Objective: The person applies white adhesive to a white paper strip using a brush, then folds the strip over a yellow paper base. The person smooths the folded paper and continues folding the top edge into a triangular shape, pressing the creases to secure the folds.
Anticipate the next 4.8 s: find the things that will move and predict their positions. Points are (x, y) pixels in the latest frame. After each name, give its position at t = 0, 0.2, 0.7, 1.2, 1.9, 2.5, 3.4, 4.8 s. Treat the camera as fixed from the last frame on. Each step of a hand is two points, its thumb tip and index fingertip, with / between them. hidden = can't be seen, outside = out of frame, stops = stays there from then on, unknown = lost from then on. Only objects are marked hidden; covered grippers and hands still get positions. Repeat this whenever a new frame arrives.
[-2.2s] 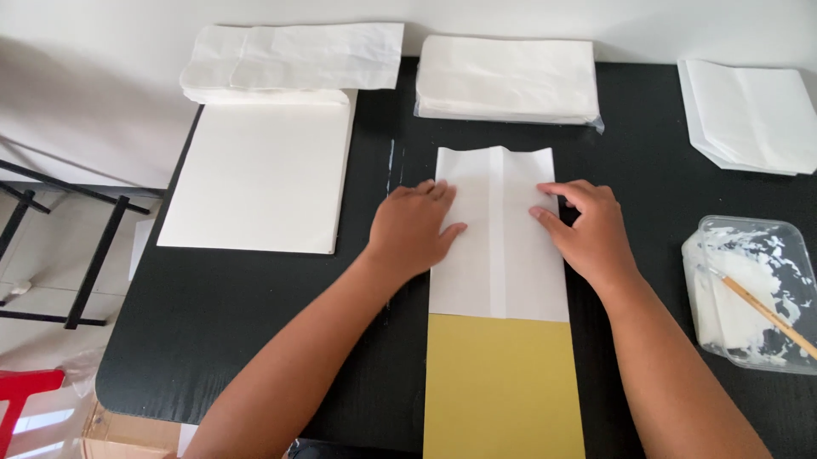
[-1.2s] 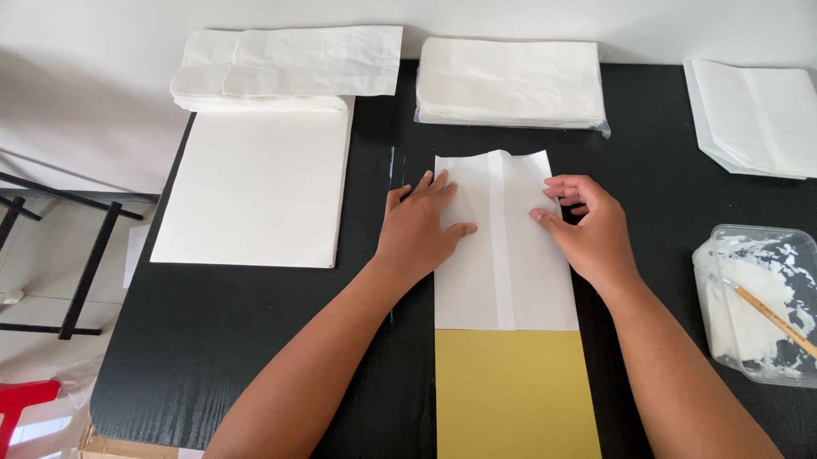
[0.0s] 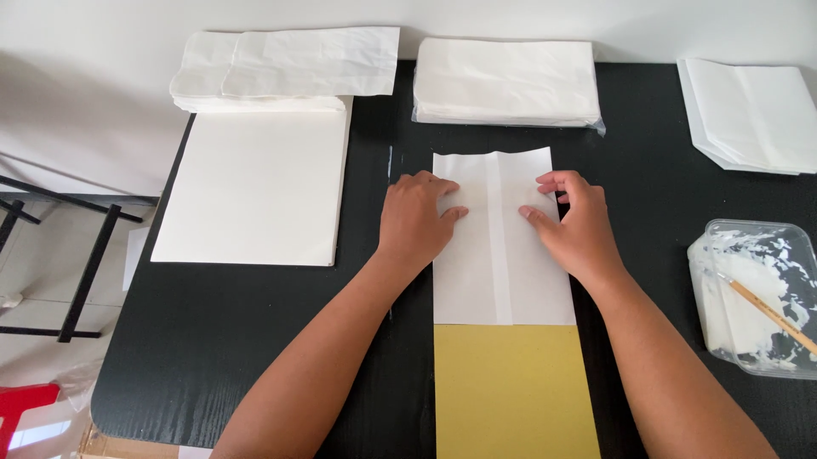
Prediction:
white paper sleeve wrapped around yellow card: (503, 297) (501, 298) (502, 300) (500, 307) (507, 309) (507, 316) (507, 316) (522, 327)
left hand: (456, 210)/(451, 189) (459, 212)/(453, 187) (471, 218)/(464, 178) (464, 213)/(472, 190) (461, 216)/(469, 189) (470, 253)/(474, 241) (474, 239)/(489, 240) (498, 259)/(498, 262)
right hand: (527, 214)/(540, 187) (527, 216)/(537, 187) (528, 213)/(538, 184) (528, 214)/(543, 195) (531, 215)/(545, 192) (543, 248)/(541, 242) (541, 245)/(540, 233) (538, 242)/(540, 237)

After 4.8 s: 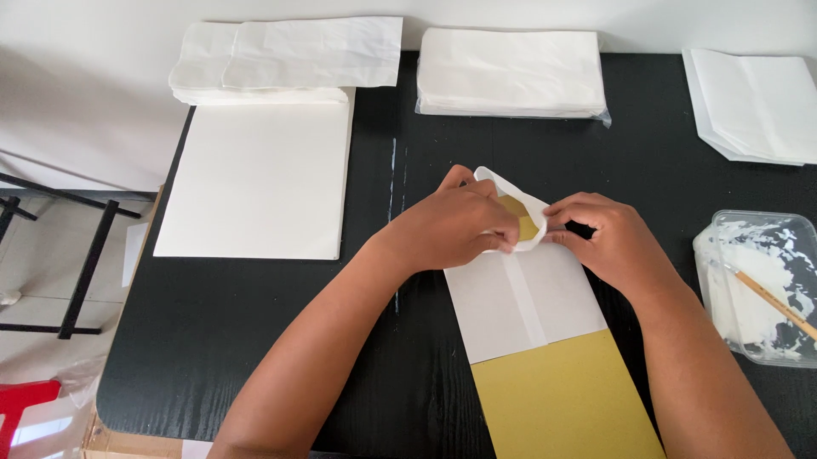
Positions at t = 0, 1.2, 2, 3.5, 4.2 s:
white paper sleeve wrapped around yellow card: (529, 319) (532, 324) (530, 320) (520, 297) (518, 297)
left hand: (505, 251)/(504, 254) (504, 245)/(485, 201) (502, 278)/(488, 258) (520, 248)/(518, 239) (478, 225)/(491, 219)
right hand: (544, 234)/(546, 229) (543, 243)/(525, 221) (533, 250)/(529, 212) (522, 245)/(537, 197) (542, 222)/(545, 214)

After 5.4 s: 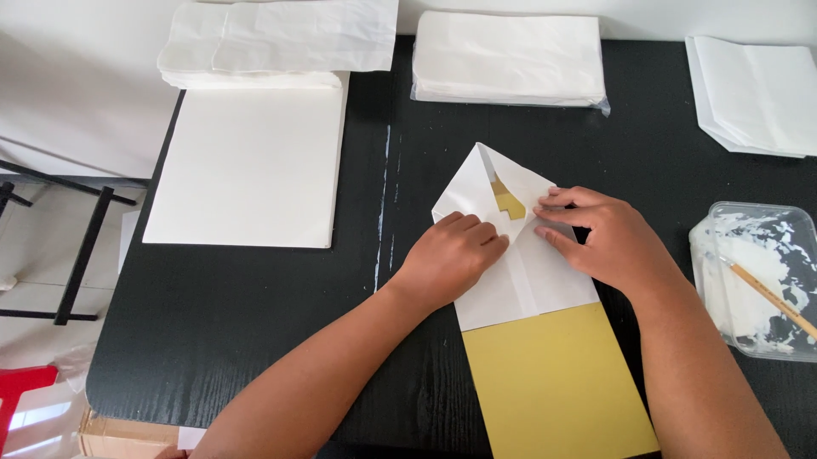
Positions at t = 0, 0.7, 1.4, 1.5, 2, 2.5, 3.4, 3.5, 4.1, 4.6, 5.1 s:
left hand: (487, 240)/(491, 246) (493, 257)/(513, 232) (478, 252)/(485, 232) (476, 258)/(483, 234) (475, 262)/(478, 233) (487, 250)/(495, 223) (499, 254)/(500, 248) (503, 259)/(502, 254) (503, 267)/(507, 259) (503, 263)/(503, 259) (506, 248)/(514, 245)
right hand: (541, 232)/(534, 214) (543, 230)/(536, 211) (512, 254)/(504, 231) (499, 267)/(488, 244) (498, 268)/(492, 250) (539, 236)/(532, 220) (508, 270)/(499, 220) (510, 272)/(502, 219) stops

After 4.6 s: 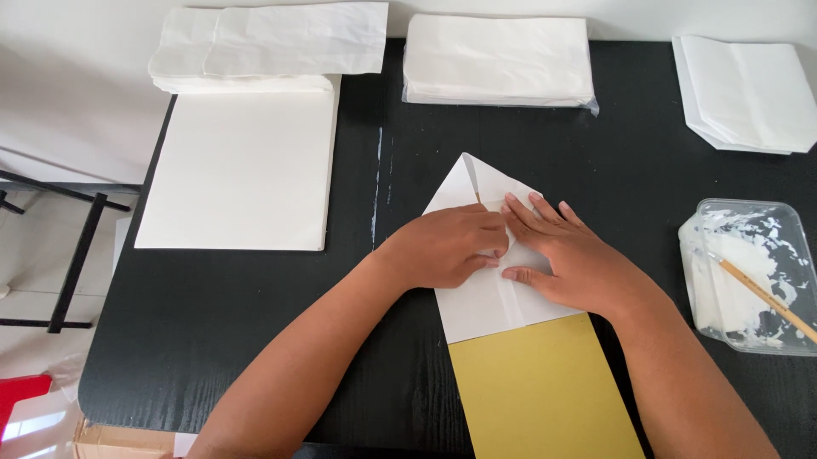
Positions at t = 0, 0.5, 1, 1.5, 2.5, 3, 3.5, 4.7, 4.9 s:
left hand: (496, 263)/(496, 260) (498, 248)/(507, 245) (505, 254)/(500, 200) (508, 255)/(502, 196) (504, 310)/(505, 198) (495, 281)/(494, 190) (519, 222)/(531, 184) (500, 217)/(509, 179) (502, 219)/(509, 177)
right hand: (502, 274)/(496, 217) (502, 275)/(498, 222) (503, 274)/(499, 214) (502, 273)/(499, 213) (505, 302)/(497, 274) (505, 297)/(498, 264) (509, 296)/(501, 264) (533, 287)/(513, 267) (532, 259)/(524, 220)

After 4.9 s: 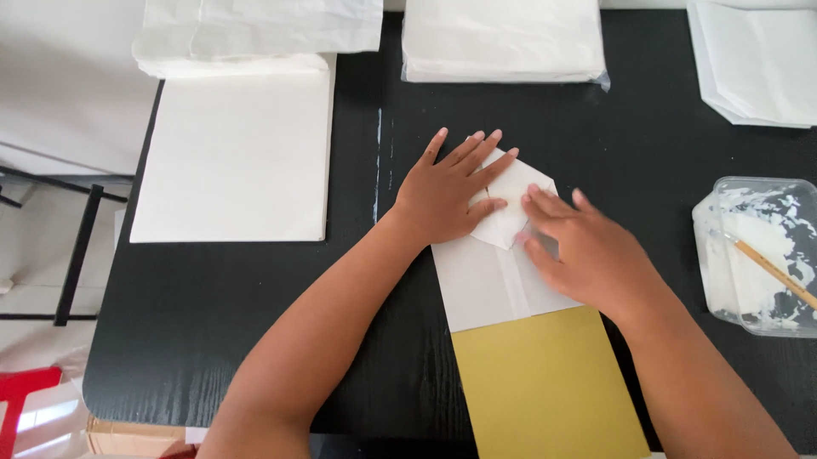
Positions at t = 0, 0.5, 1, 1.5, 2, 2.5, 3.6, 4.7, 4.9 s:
white paper sleeve wrapped around yellow card: (513, 292) (514, 291) (513, 293) (516, 294) (515, 294) (516, 291) (521, 293) (516, 294) (507, 312)
left hand: (506, 204)/(512, 159) (462, 177)/(493, 139) (461, 161)/(486, 156) (476, 163)/(480, 165) (472, 181)/(477, 182) (491, 187)/(496, 146) (493, 251)/(502, 209) (509, 289)/(509, 240) (498, 290)/(511, 268)
right hand: (537, 244)/(528, 204) (511, 246)/(524, 208) (515, 241)/(529, 207) (516, 242)/(529, 206) (516, 241)/(527, 205) (511, 237)/(505, 197) (522, 241)/(502, 222) (532, 248)/(508, 209) (532, 243)/(520, 237)

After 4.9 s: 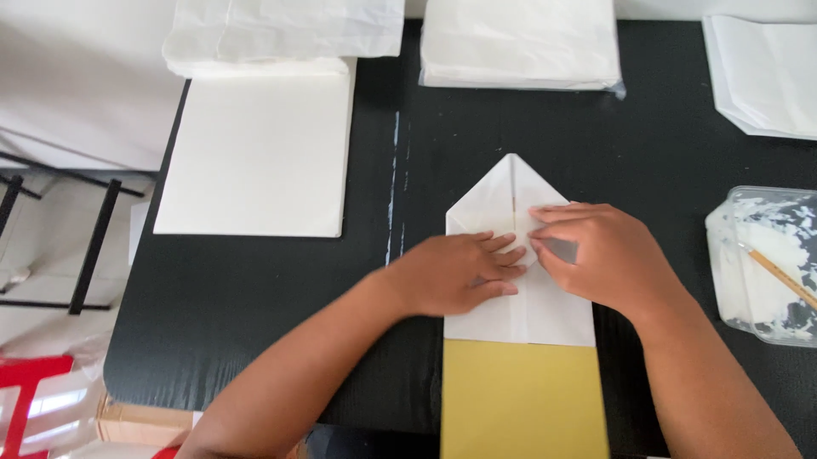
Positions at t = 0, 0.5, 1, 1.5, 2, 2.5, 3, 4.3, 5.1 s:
left hand: (510, 291)/(523, 270) (503, 286)/(510, 260) (497, 269)/(510, 244) (498, 248)/(504, 231) (498, 248)/(500, 234) (506, 257)/(517, 242) (508, 264)/(516, 253) (533, 319)/(520, 276) (496, 256)/(494, 247)
right hand: (545, 245)/(533, 239) (523, 278)/(528, 239) (520, 270)/(522, 258) (527, 242)/(527, 244) (526, 239)/(521, 242) (548, 232)/(516, 220) (537, 237)/(515, 209) (517, 238)/(515, 206) (513, 276)/(508, 252)

